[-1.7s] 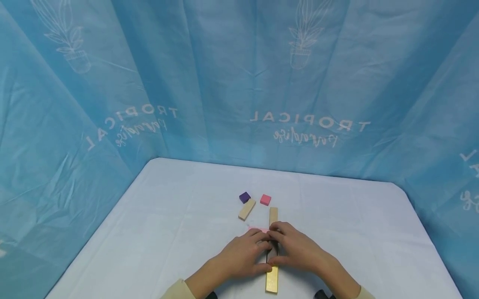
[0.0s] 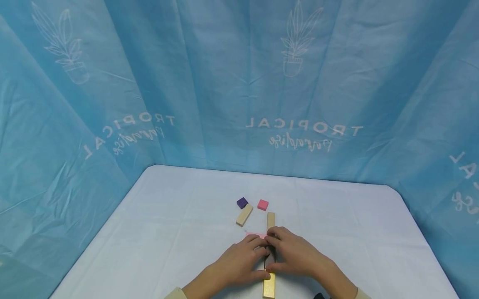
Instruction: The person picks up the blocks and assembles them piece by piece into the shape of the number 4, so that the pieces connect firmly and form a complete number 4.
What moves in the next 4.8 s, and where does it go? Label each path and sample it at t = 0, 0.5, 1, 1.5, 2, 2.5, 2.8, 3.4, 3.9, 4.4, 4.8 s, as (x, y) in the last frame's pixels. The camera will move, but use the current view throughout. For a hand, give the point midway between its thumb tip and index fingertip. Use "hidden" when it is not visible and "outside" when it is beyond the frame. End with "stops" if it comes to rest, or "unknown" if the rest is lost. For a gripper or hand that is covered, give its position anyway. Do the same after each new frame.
left hand: (265, 264) (264, 259) (256, 244) (242, 227) (237, 219) (238, 216) (237, 210) (234, 204) (234, 200) (237, 201) (238, 202)

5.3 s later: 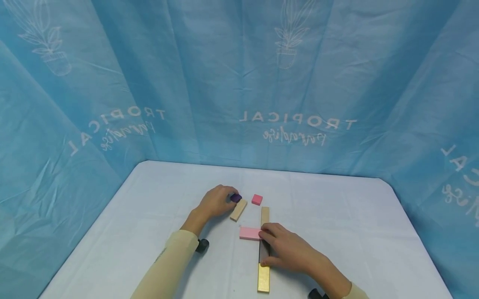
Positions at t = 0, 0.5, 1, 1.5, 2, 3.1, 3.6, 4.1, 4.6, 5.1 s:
small purple square block: (236, 198) (232, 198) (232, 200) (232, 202) (232, 206) (232, 221) (233, 225) (233, 228) stops
left hand: (232, 199) (229, 199) (228, 200) (229, 203) (229, 207) (230, 222) (231, 226) (231, 228) stops

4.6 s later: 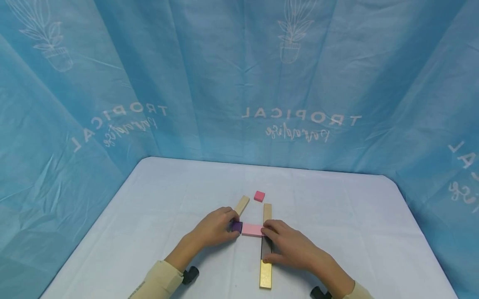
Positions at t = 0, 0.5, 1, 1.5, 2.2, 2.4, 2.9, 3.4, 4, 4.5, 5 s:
left hand: (234, 226) (234, 226) (233, 226) (232, 226) (236, 221) (236, 219) (233, 214) (238, 202) (240, 200) stops

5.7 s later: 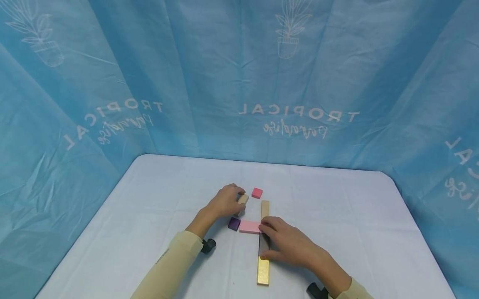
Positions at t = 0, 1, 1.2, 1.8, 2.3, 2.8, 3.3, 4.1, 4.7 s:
light wooden rectangular block: (242, 203) (244, 205) (244, 205) (243, 206) (240, 214) stops
left hand: (239, 198) (241, 202) (241, 202) (241, 201) (244, 195) (247, 193) (252, 192) stops

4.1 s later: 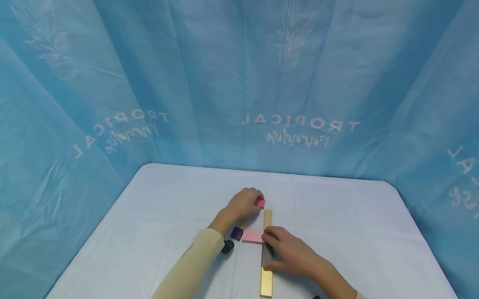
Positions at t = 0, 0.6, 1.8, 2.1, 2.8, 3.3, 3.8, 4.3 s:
left hand: (257, 202) (256, 202) (253, 203) (252, 203) (250, 200) (243, 197) stops

